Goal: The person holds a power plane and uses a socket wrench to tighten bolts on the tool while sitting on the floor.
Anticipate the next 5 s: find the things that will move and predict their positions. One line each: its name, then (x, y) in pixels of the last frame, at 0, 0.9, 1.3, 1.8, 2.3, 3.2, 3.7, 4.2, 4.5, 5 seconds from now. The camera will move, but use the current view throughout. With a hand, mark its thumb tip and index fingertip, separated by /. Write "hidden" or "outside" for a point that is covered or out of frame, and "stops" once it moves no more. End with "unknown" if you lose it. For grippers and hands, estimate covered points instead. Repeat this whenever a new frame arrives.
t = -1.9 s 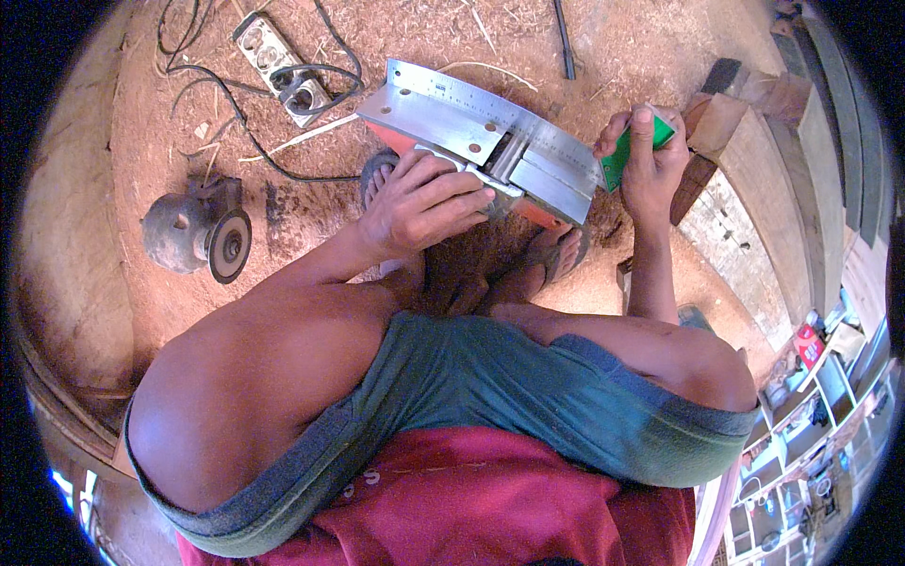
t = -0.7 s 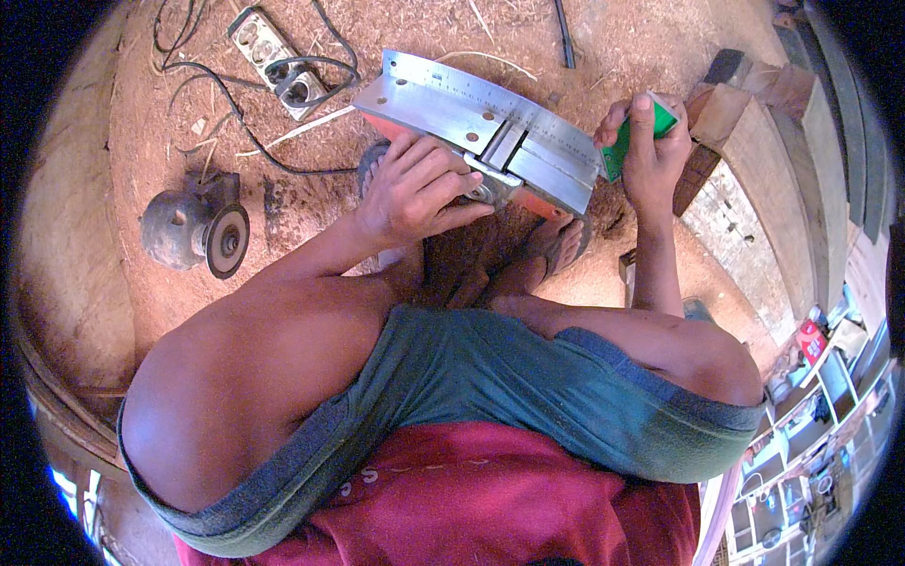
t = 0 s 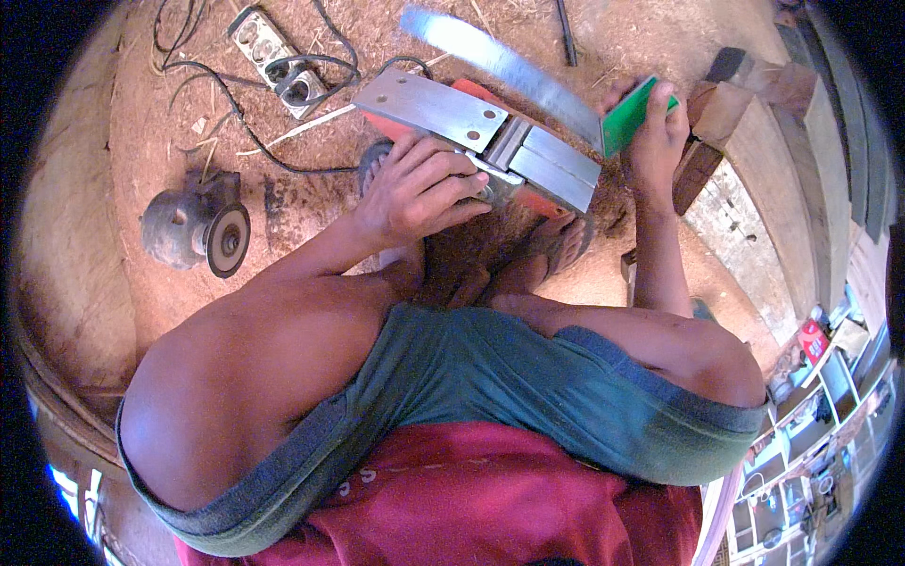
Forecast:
steel try square with green handle: (543, 85) (539, 52) (539, 52) (539, 52) (539, 52) (542, 60) (553, 91) (538, 109) stops
left hand: (475, 208)/(481, 183) (471, 205)/(487, 187) (471, 206)/(488, 186) (452, 214)/(493, 196) (451, 214)/(494, 196) (477, 208)/(476, 183) stops
right hand: (647, 80)/(630, 84) (540, 129)/(520, 119) (542, 131)/(521, 117) (527, 126)/(523, 119) (528, 123)/(525, 120) (594, 94)/(640, 70) (686, 96)/(665, 89) (658, 99)/(643, 97) (652, 100)/(641, 100) (651, 105)/(639, 106)

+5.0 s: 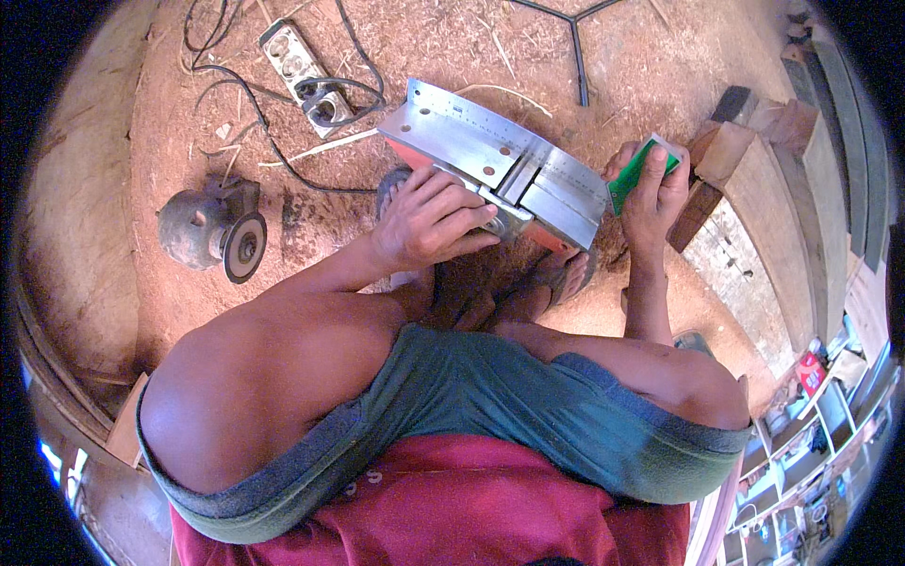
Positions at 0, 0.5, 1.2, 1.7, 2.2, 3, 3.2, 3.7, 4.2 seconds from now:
steel try square with green handle: (543, 151) (543, 149) (543, 150) (543, 150) (543, 149) (552, 99) (543, 96) (523, 82) (523, 82)
left hand: (487, 239)/(490, 212) (485, 239)/(490, 211) (478, 235)/(497, 216) (474, 235)/(498, 216) (477, 235)/(498, 216) (470, 236)/(495, 216) stops
right hand: (655, 146)/(643, 147) (653, 145)/(643, 146) (652, 144)/(644, 145) (651, 143)/(644, 148) (651, 142)/(645, 147) (648, 103)/(629, 98) (621, 102)/(642, 81) (553, 151)/(540, 132) (548, 170)/(529, 157)

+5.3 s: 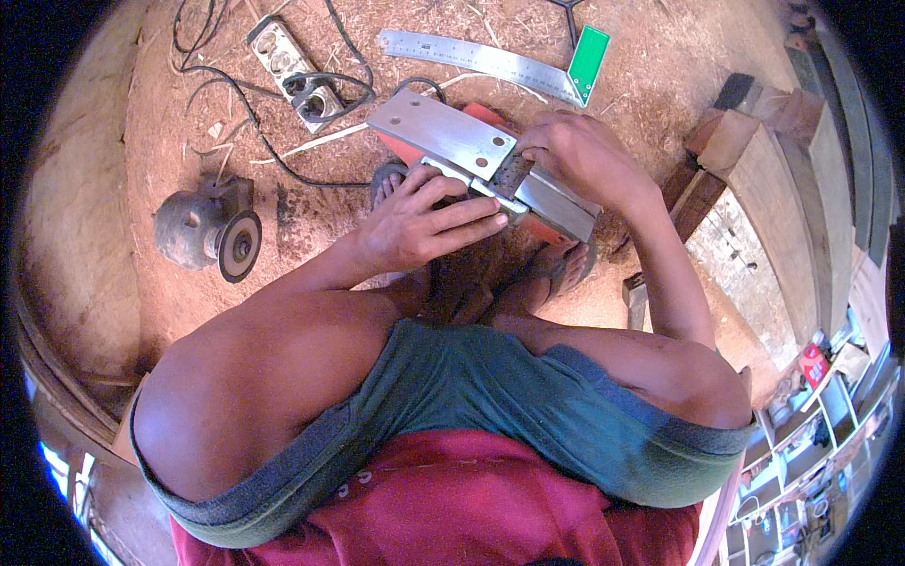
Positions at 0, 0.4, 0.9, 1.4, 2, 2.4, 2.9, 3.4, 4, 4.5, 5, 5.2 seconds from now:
steel try square with green handle: (519, 69) (519, 69) (519, 69) (520, 71) (555, 134) (554, 142) (543, 140) (558, 146) (548, 143) stops
left hand: (454, 235)/(499, 220) (453, 238)/(500, 220) (452, 238)/(496, 217) (473, 232)/(479, 204) stops
right hand: (534, 152)/(527, 146) (532, 152)/(528, 148) (538, 134)/(540, 125) (592, 50)/(602, 49) (665, 115)/(650, 117) (656, 128)/(642, 130) (642, 129)/(630, 132) (663, 139)/(649, 139) (654, 135)/(637, 136) stops

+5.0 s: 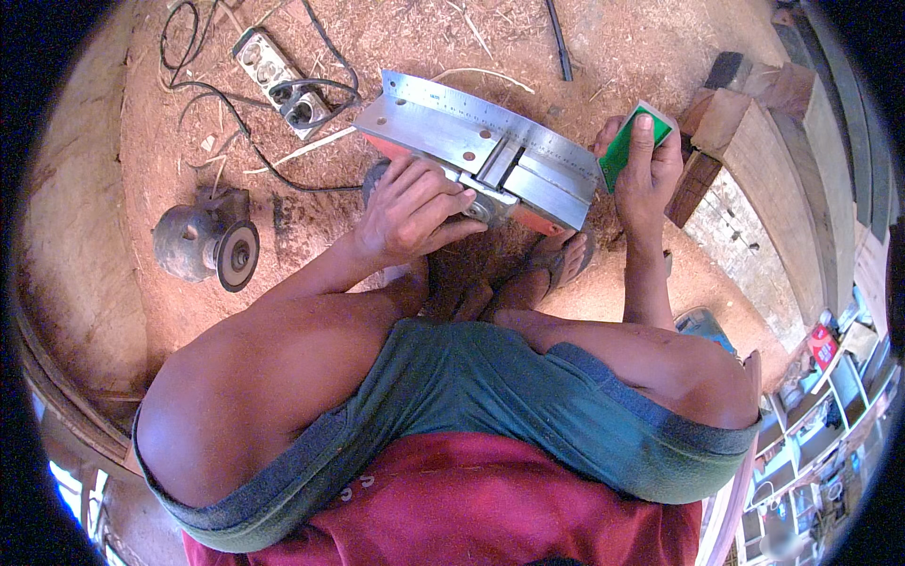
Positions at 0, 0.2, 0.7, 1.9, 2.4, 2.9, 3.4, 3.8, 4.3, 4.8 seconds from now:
steel try square with green handle: (533, 132) (533, 131) (532, 131) (535, 131) (534, 133) (535, 132) (536, 131) (533, 136) (523, 160) (517, 167)
left hand: (472, 227)/(465, 197) (471, 227)/(467, 197) (469, 225)/(477, 199) (464, 225)/(483, 202) (459, 225)/(483, 202) (458, 226)/(484, 202) (452, 228)/(486, 204) (463, 226)/(484, 200) unknown
right hand: (642, 115)/(624, 120) (642, 116)/(624, 121) (638, 115)/(626, 119) (642, 114)/(630, 117) (645, 113)/(630, 125) (644, 114)/(631, 121) (645, 115)/(631, 124) (653, 120)/(637, 125) (648, 137)/(632, 139) (643, 145)/(629, 149)

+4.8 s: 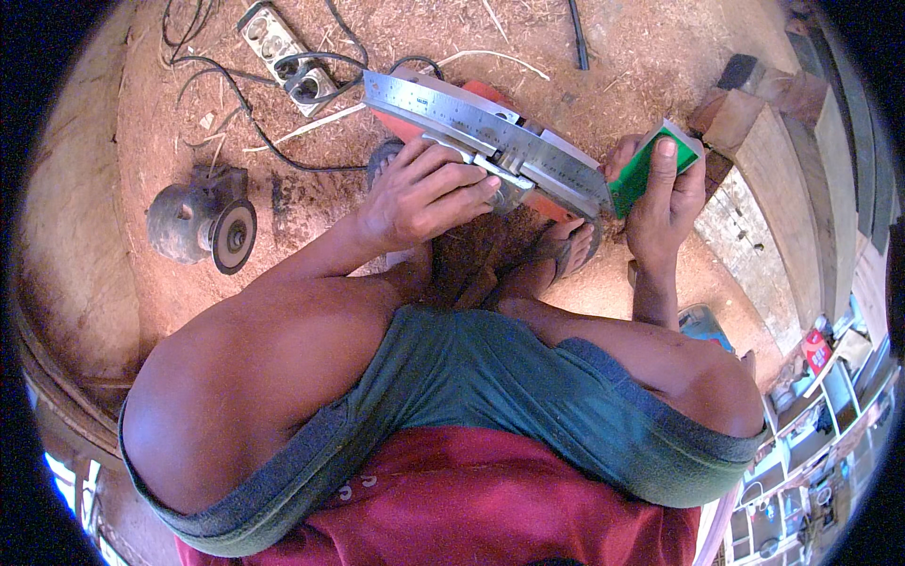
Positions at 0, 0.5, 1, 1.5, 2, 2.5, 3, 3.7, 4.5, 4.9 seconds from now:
steel try square with green handle: (534, 151) (534, 153) (534, 153) (535, 152) (535, 152) (535, 151) (536, 152) (536, 154) (744, 185) (744, 185)
right hand: (664, 138)/(648, 142) (661, 142)/(647, 144) (663, 142)/(646, 144) (662, 142)/(645, 144) (659, 143)/(647, 146) (663, 143)/(646, 143) (665, 145)/(644, 149) (660, 143)/(647, 150) (796, 248)/(799, 264) (586, 13)/outside

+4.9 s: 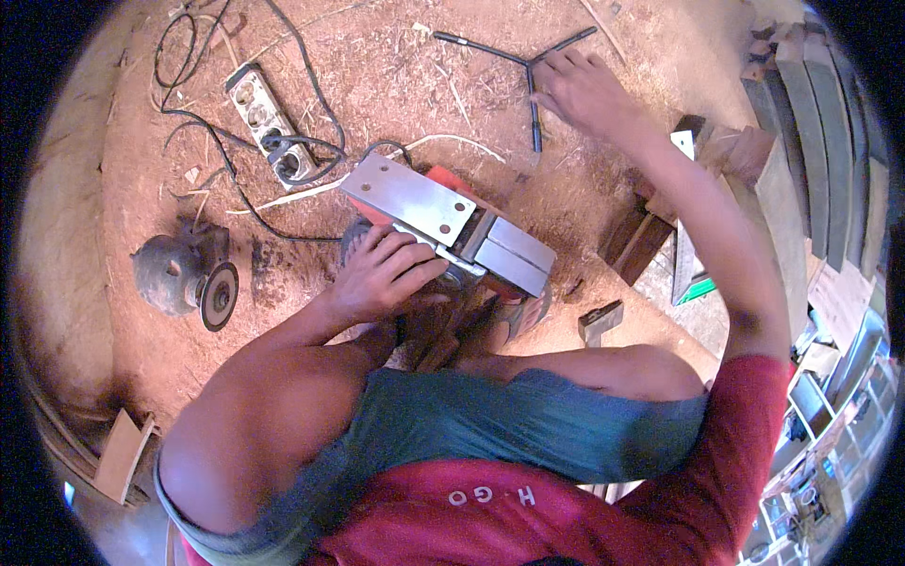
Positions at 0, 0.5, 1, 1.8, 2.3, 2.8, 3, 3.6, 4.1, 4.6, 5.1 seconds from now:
black Y-shaped socket wrench: (529, 64) (556, 54) (547, 125) (509, 175) (507, 176) (508, 178) (510, 178) (508, 182) (510, 180) (512, 179) (522, 156)
left hand: (433, 294)/(441, 262) (428, 290)/(455, 271) stops
right hand: (541, 92)/(540, 64) (551, 56)/(548, 34) (545, 136)/(550, 118) (528, 188)/(516, 172) (521, 193)/(511, 170) (522, 193)/(512, 173) (528, 192)/(512, 177) (523, 193)/(512, 169) (515, 194)/(521, 164) (515, 194)/(522, 163) (527, 174)/(527, 147)

